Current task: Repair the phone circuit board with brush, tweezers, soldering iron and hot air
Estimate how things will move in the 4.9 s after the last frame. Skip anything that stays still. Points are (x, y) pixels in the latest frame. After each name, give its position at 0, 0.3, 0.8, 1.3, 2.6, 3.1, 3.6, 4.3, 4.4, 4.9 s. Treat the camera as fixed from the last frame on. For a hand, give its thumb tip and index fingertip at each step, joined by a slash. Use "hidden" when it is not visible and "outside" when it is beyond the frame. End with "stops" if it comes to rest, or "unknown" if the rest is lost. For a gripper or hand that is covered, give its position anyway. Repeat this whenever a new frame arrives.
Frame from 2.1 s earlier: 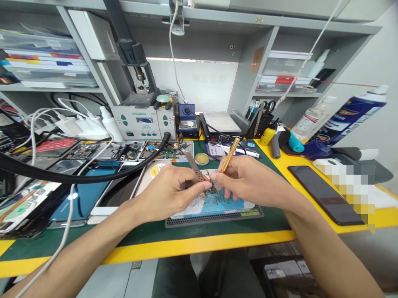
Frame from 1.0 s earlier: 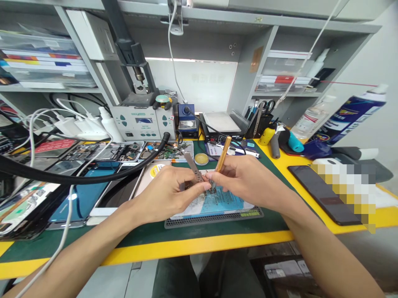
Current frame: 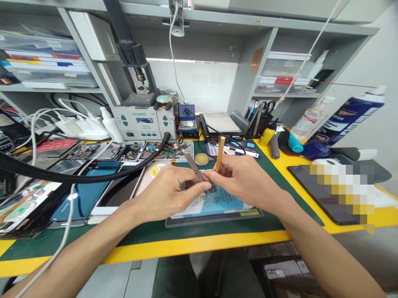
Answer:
gold-handled precision knife: (220, 155) (221, 156) (215, 151) (209, 151) (214, 152) (213, 153) (213, 153) (219, 155) (219, 156) (225, 157)
left hand: (209, 186)/(199, 197) (209, 186)/(203, 194) (209, 186)/(202, 195) (209, 186)/(200, 195) (209, 186)/(200, 194) (209, 187)/(202, 195) (209, 186)/(203, 195) (209, 186)/(205, 193) (209, 186)/(204, 194) (211, 187)/(208, 196)
right hand: (206, 172)/(221, 180) (206, 171)/(222, 180) (202, 167)/(217, 176) (199, 164)/(217, 175) (204, 164)/(215, 178) (203, 166)/(217, 178) (204, 165)/(214, 180) (204, 166)/(217, 181) (202, 167)/(216, 184) (201, 171)/(212, 188)

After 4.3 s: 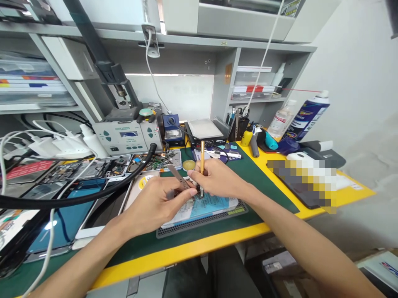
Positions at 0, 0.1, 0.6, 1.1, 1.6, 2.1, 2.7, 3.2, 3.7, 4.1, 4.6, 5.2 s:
gold-handled precision knife: (202, 161) (202, 162) (208, 162) (205, 164) (208, 164) (208, 163) (207, 163) (206, 170) (207, 172) (206, 171) (206, 166) (204, 165)
left hand: (194, 191)/(192, 199) (194, 192)/(192, 199) (197, 192)/(195, 201) (196, 192)/(190, 203) (196, 192)/(190, 203) (196, 192)/(190, 203) (196, 192)/(186, 204) (196, 193)/(188, 204) (195, 193)/(193, 200) stops
right hand: (190, 173)/(202, 185) (187, 174)/(202, 188) (186, 178)/(199, 193) (198, 190)/(200, 194) (198, 188)/(204, 196) (198, 189)/(203, 195) (196, 187)/(200, 193) (196, 192)/(202, 195) (197, 192)/(210, 194) (198, 188)/(210, 191) (196, 186)/(210, 192) (193, 187)/(208, 193)

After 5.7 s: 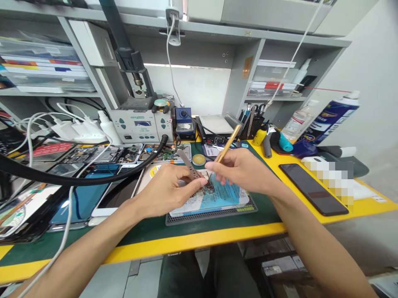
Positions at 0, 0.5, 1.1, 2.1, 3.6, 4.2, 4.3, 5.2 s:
gold-handled precision knife: (226, 147) (225, 146) (215, 152) (216, 155) (218, 154) stops
silver metal tweezers: (188, 164) (177, 152) (181, 155) stops
left hand: (206, 180)/(199, 191) (197, 167)/(193, 171) (196, 168)/(188, 179) (196, 170)/(188, 180) (197, 171)/(194, 179) (197, 171)/(195, 179) (198, 172)/(195, 179) (197, 172)/(197, 176)
right hand: (207, 166)/(219, 178) (205, 160)/(210, 168) (200, 165)/(206, 176) (200, 170)/(204, 179) (201, 171)/(203, 179) (202, 171)/(204, 178) (202, 170)/(204, 179) (206, 172)/(209, 177)

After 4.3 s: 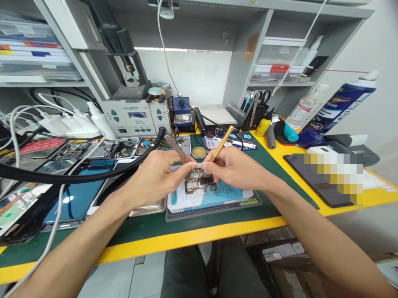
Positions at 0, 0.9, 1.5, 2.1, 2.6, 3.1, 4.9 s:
left hand: (198, 166)/(195, 173) (197, 166)/(198, 170) (196, 165)/(197, 170) (197, 165)/(199, 170) (197, 165)/(197, 170) (197, 165)/(198, 170) (189, 162)/(184, 171)
right hand: (203, 164)/(205, 173) (207, 166)/(210, 171) (206, 165)/(209, 170) (207, 165)/(207, 168) (208, 167)/(207, 168) (209, 167)/(207, 169) (198, 164)/(199, 165)

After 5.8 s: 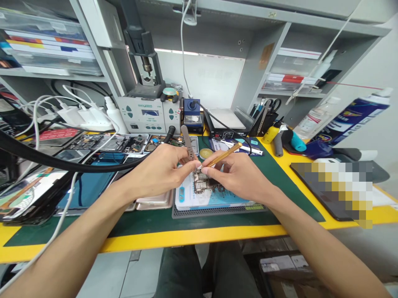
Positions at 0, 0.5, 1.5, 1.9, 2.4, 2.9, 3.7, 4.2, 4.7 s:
gold-handled precision knife: (222, 156) (222, 156) (224, 150) (210, 141) (208, 140) (212, 142) (220, 145) (220, 144) (265, 117)
right hand: (205, 168)/(202, 170) (204, 167)/(207, 172) (208, 164)/(211, 168) (202, 159)/(206, 162) (200, 159)/(203, 164) (199, 158)/(210, 168) (200, 158)/(213, 175) (199, 154)/(220, 169) (247, 135)/(264, 145)

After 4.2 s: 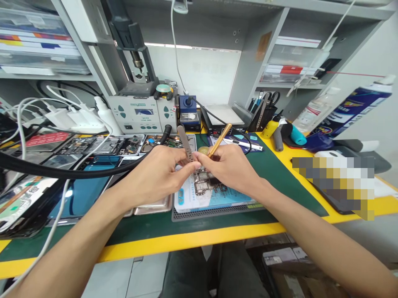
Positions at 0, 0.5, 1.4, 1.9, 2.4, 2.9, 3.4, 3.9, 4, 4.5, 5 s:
gold-handled precision knife: (219, 142) (264, 112) (250, 127) (241, 142) (238, 158) stops
silver metal tweezers: (186, 144) (184, 146) (170, 136) (170, 134) (199, 125) (209, 121) hidden hidden hidden hidden hidden
small white cotton wad: hidden hidden hidden hidden hidden hidden (169, 161) (208, 143) (213, 148) (210, 152) (212, 152)
left hand: (200, 164)/(189, 174) (200, 165)/(192, 173) (199, 152)/(194, 157) (186, 141)/(182, 143) (200, 139)/(196, 142) (222, 133)/(220, 131) (167, 168)/(164, 160) (206, 150)/(203, 139) (212, 153)/(210, 142) (211, 156)/(209, 150) (211, 154)/(203, 159)
right hand: (197, 154)/(220, 168) (247, 131)/(265, 141) (238, 127)/(240, 135) (248, 149)/(245, 150) (246, 134)/(244, 137) (250, 131)/(246, 135) (245, 134)/(242, 139) (244, 136)/(240, 140) (244, 137)/(240, 140) (242, 138)/(240, 141) (245, 136)/(242, 139)

